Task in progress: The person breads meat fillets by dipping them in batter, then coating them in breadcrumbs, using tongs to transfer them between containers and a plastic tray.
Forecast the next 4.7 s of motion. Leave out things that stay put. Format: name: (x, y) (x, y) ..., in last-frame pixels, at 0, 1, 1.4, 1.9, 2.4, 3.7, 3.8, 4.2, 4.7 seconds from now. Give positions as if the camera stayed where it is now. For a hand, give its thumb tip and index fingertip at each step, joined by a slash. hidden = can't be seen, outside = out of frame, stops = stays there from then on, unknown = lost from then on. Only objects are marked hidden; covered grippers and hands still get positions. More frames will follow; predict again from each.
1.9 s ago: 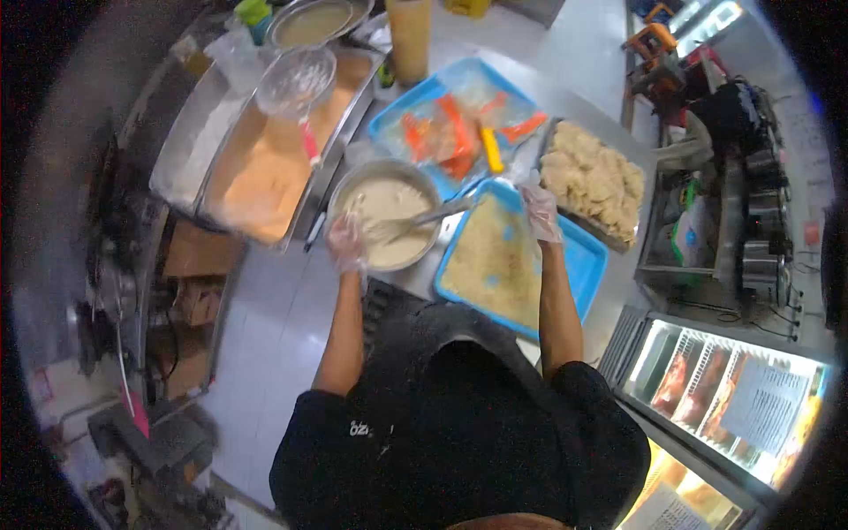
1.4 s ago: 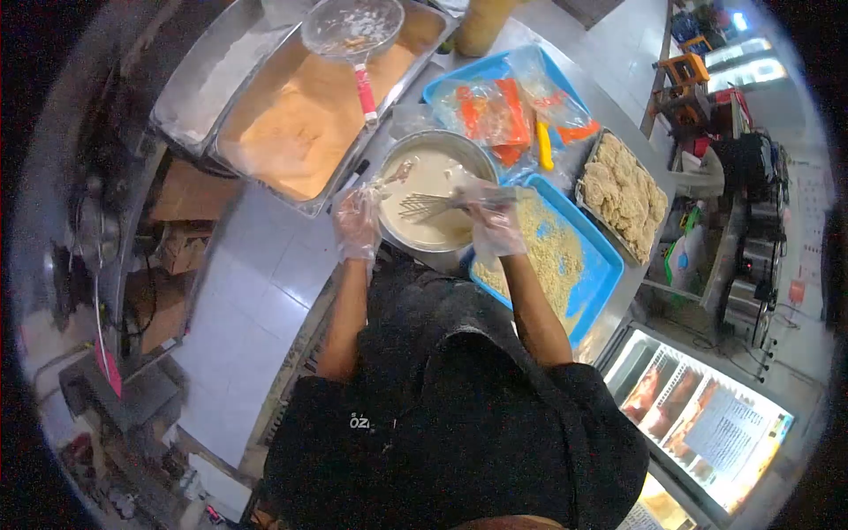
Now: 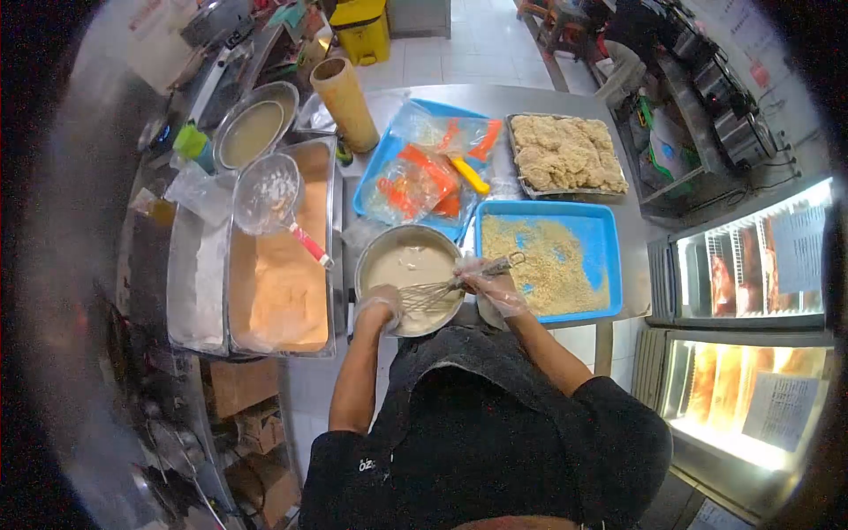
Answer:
metal whisk: (454, 282) (460, 272) (460, 270) (467, 263) (467, 263) (477, 238) (468, 243) (453, 263) (436, 259)
meat fillet: (390, 298) (372, 268) (388, 270) (401, 269) (404, 288) (377, 291) (376, 285) (376, 286) (373, 300)
left hand: (394, 304)/(391, 301) (375, 282)/(373, 274) (382, 282)/(381, 275) (401, 299)/(393, 284) (385, 287)/(378, 279) (400, 282)/(388, 281) (404, 280)/(393, 275) (396, 278)/(381, 273) (371, 292)/(366, 291)
right hand: (464, 277)/(462, 271) (478, 263)/(478, 255) (475, 262)/(474, 255) (479, 272)/(477, 256) (492, 253)/(480, 254) (499, 234)/(496, 224) (489, 237)/(487, 226) (468, 250)/(466, 239) (612, 256)/(621, 252)

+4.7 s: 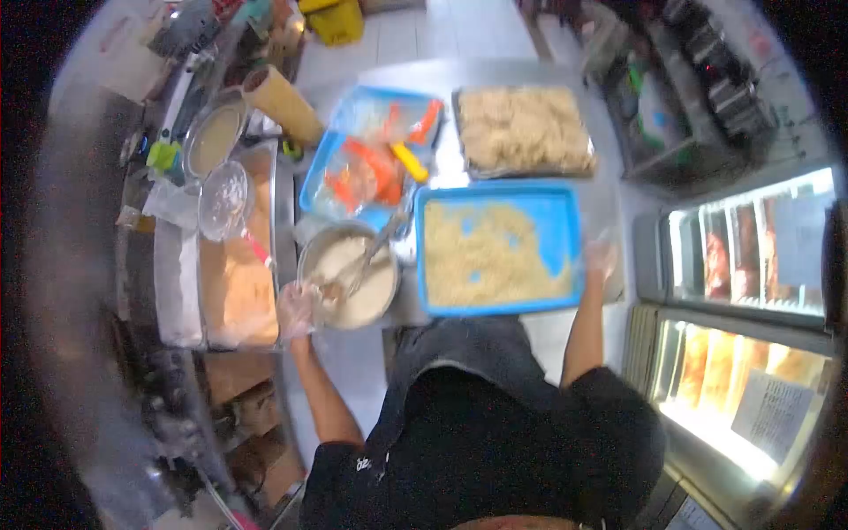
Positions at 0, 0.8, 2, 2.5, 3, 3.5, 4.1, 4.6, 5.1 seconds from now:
meat fillet: (330, 290) (325, 287) (464, 262) (464, 262) (464, 262) (464, 262) (464, 262) (464, 262) hidden
left hand: (307, 290)/(304, 289) (308, 289)/(304, 290) (338, 296)/(328, 289) stops
right hand: (573, 239)/(587, 234) (572, 254)/(576, 253) (498, 260)/(511, 238) (487, 272)/(491, 244) (470, 236)/(474, 223) (456, 230)/(461, 213) (459, 235)/(459, 238) (447, 245)/(446, 247) (412, 268)/(415, 257)

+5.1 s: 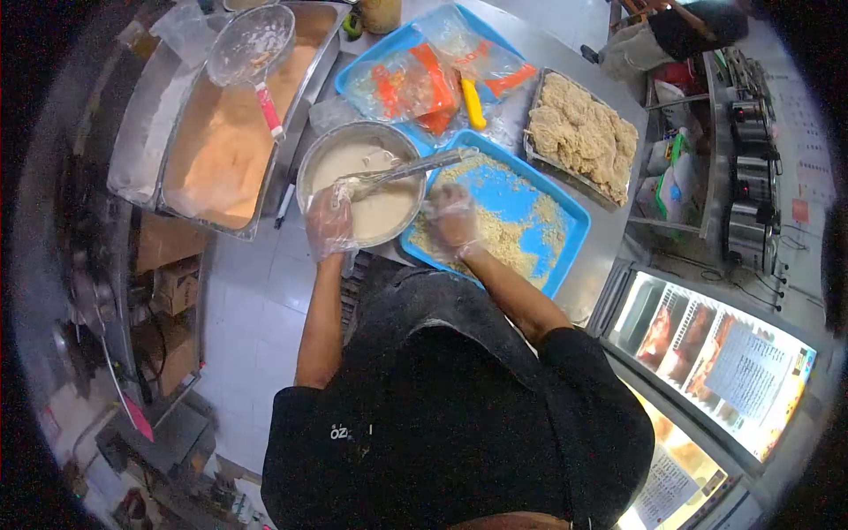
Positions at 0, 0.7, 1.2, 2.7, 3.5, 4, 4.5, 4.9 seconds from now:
meat fillet: hidden hidden hidden (483, 250) (495, 232) (496, 234) (512, 216) (479, 224)
right hand: (433, 208)/(440, 199) (476, 211)/(500, 192) (514, 236)/(527, 225) (479, 241)/(488, 240) (501, 218)/(507, 211) (511, 226)/(507, 214) (523, 217)/(525, 209) (470, 249)/(472, 236)

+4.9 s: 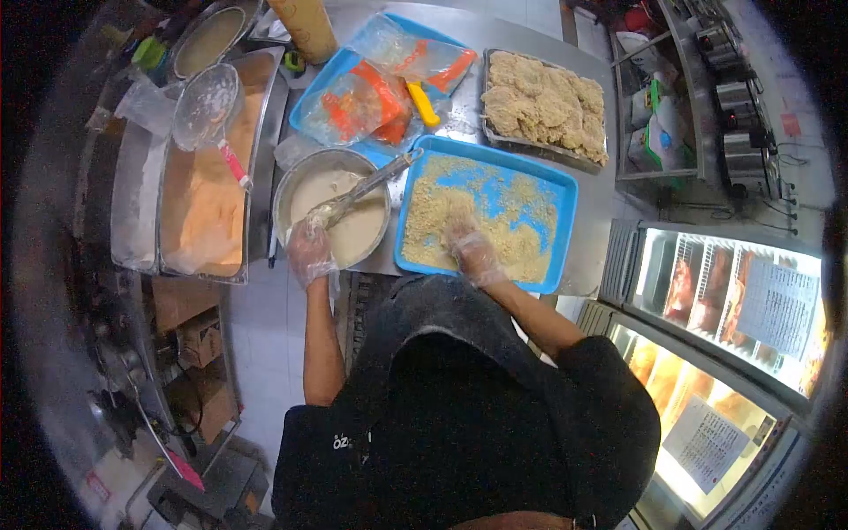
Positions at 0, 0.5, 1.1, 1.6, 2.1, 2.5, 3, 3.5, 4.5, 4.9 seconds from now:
metal whisk: (362, 189) (362, 189) (362, 189) (362, 189) (362, 189) (347, 192) (373, 192) (361, 189) (375, 205) (373, 204)
meat fillet: (457, 220) (495, 199) (541, 167) (544, 48) (514, 72) stops
meat fillet: hidden hidden hidden hidden hidden hidden (315, 197) (311, 194) (300, 212) (291, 217)
left hand: (317, 225)/(309, 217) (317, 227)/(309, 219) (318, 226)/(307, 221) (317, 226)/(309, 220) (314, 226)/(307, 219) (299, 237)/(294, 227) (303, 241)/(300, 227) (317, 210)/(314, 199) (308, 222)/(306, 207) (300, 217)/(302, 202)
right hand: (452, 246)/(451, 233) (514, 195)/(514, 199) (563, 160)/(560, 153) (557, 52)/(556, 43) (474, 134)/(478, 122) (365, 176)/(368, 163) (367, 200)/(366, 186) (366, 192)/(376, 176) (410, 224)/(410, 194) (420, 213)/(422, 191)

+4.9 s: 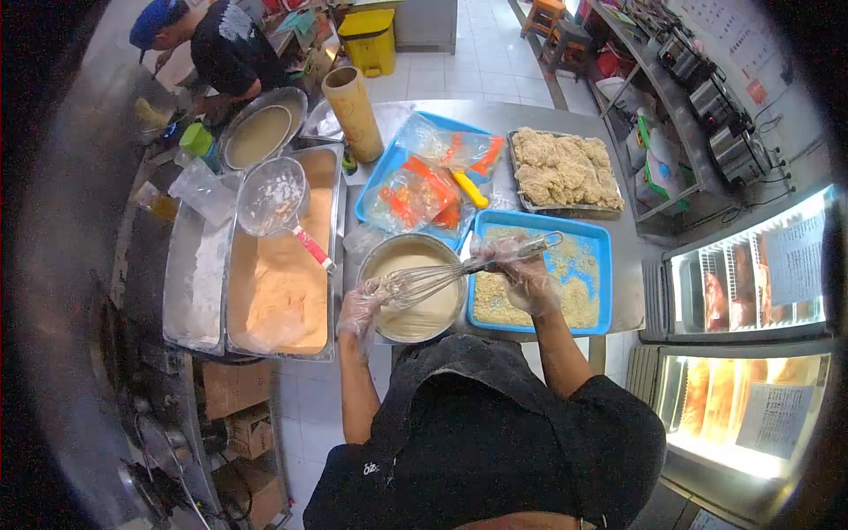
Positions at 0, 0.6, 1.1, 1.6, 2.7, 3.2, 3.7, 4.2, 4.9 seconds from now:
metal whisk: (464, 268) (477, 260) (464, 272) (464, 281) (468, 235) (452, 260) (461, 272) stops
meat fillet: (387, 289) (389, 274) (406, 280) (397, 283) (391, 286) (391, 286) (386, 288) (398, 295) (401, 291)
left hand: (386, 293)/(385, 281) (381, 278)/(385, 270) (413, 282)/(408, 277) (401, 279)/(394, 276) (387, 271)/(387, 273) (376, 268)/(366, 267) (380, 288)/(381, 288) (388, 292)/(388, 287) (392, 290)/(389, 287)
right hand: (512, 263)/(507, 248) (515, 264)/(504, 253) (486, 267)/(488, 258) (486, 277)/(486, 270) (492, 241)/(493, 226) (484, 254)/(481, 246) (482, 256)/(479, 250) (591, 240)/(594, 243) (605, 283)/(606, 283)

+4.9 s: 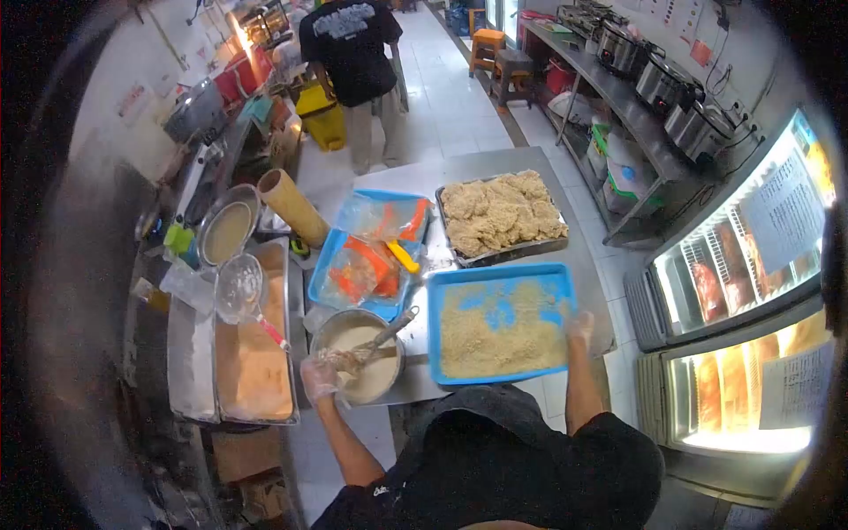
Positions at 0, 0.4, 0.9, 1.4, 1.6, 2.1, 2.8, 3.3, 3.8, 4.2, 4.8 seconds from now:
blue tray of breadcrumbs: (504, 325) (483, 326) (504, 324) (480, 328) (490, 323) (490, 322) (481, 322) stops
meat fillet: (344, 360) (344, 366) (341, 363) (341, 365) (339, 362) (339, 359) (332, 357) (397, 339) (471, 320) stops
left hand: (330, 362)/(329, 360) (332, 363)/(331, 361) (325, 361)/(321, 361) (323, 364)/(319, 364) (323, 364)/(318, 362) (316, 360)/(309, 355) (320, 356)/(320, 350) (390, 336)/(389, 328) (363, 359)/(362, 354) (356, 373)/(347, 362) (352, 368)/(349, 362)
right hand: (563, 314)/(567, 314) (560, 315)/(561, 313) (565, 314)/(570, 309) (557, 315)/(558, 310) (559, 311)/(562, 305) (555, 310)/(561, 303) (551, 310)/(556, 302) (550, 310)/(556, 306) (499, 339)/(522, 304) (493, 327)/(501, 300) (492, 280)/(488, 271)

